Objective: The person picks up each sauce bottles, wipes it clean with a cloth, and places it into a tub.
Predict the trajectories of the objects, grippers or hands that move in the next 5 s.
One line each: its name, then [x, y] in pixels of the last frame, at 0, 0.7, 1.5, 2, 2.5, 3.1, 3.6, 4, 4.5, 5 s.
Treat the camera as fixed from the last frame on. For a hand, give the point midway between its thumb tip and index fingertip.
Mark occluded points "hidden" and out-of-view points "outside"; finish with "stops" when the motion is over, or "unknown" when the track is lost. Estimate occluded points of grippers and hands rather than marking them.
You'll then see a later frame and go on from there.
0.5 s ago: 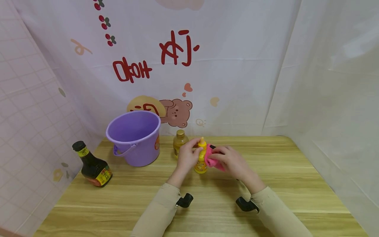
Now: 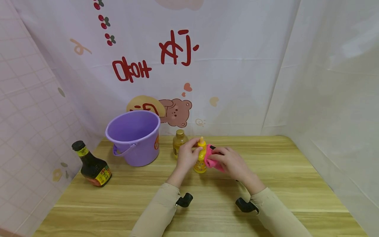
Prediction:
pink cloth: [213, 159] [214, 164] [214, 173] [216, 172] [220, 165] [219, 155] [214, 155] [213, 159] [213, 162] [215, 166]
right hand: [212, 162] [212, 168] [210, 175] [212, 173] [218, 165] [216, 151] [211, 153] [210, 156] [211, 160] [211, 163]

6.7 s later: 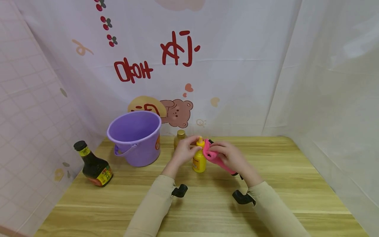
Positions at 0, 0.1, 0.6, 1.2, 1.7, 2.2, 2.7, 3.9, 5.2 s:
yellow squeeze bottle: [200, 159] [200, 159] [200, 159] [200, 159] [199, 159] [198, 160] [193, 155] [144, 110] [147, 130]
pink cloth: [216, 157] [216, 158] [218, 165] [216, 173] [215, 173] [219, 175] [232, 173] [238, 173] [239, 173]
left hand: [202, 143] [202, 143] [203, 143] [203, 143] [203, 143] [200, 143] [194, 139] [140, 89] [146, 126]
right hand: [213, 153] [213, 154] [215, 160] [213, 169] [212, 170] [216, 170] [230, 167] [238, 166] [238, 167]

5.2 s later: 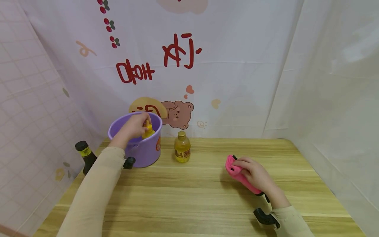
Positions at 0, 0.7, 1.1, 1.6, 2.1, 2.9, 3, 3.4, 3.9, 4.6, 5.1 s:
small clear bottle of yellow oil: [182, 148] [182, 148] [182, 148] [182, 148] [182, 148] [182, 148] [182, 148] [182, 148] [182, 148] [184, 147] [191, 150]
left hand: [147, 126] [147, 131] [148, 133] [152, 128] [150, 123] [172, 127] [175, 128] [181, 133] [183, 133] [185, 135] [190, 138]

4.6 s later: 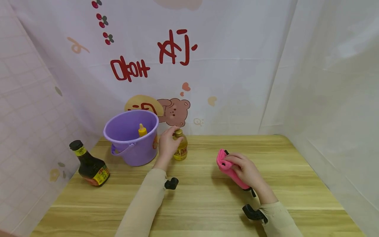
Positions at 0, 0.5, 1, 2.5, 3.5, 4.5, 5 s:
pink cloth: [229, 169] [231, 169] [231, 169] [228, 165] [217, 164] [219, 165] [221, 168]
small clear bottle of yellow oil: [180, 146] [185, 149] [196, 158] [200, 165] stops
left hand: [182, 133] [187, 136] [199, 143] [203, 150] stops
right hand: [228, 164] [231, 163] [231, 163] [227, 159] [213, 156] [217, 158] [220, 163]

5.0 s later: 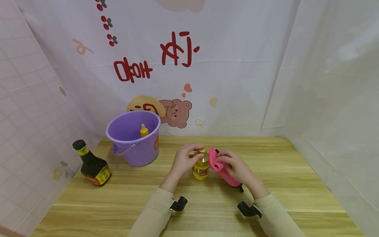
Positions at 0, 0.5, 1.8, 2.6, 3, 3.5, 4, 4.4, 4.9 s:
pink cloth: [222, 169] [223, 173] [223, 175] [220, 161] [220, 163] [221, 167] [222, 169] [222, 173] [221, 178]
right hand: [221, 164] [220, 168] [220, 172] [216, 155] [216, 158] [217, 163] [218, 166] [218, 169] [216, 177]

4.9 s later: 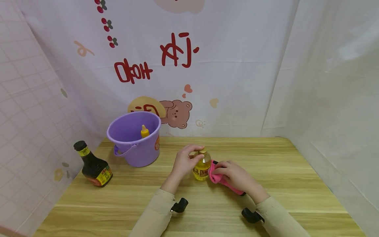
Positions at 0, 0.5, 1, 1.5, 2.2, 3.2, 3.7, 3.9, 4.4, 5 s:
pink cloth: [221, 178] [221, 180] [226, 177] [229, 172] [220, 161] [220, 166] [221, 173] [220, 176] [219, 178] [223, 159]
right hand: [217, 177] [216, 177] [224, 172] [227, 167] [217, 157] [215, 161] [215, 170] [215, 172] [214, 174] [217, 154]

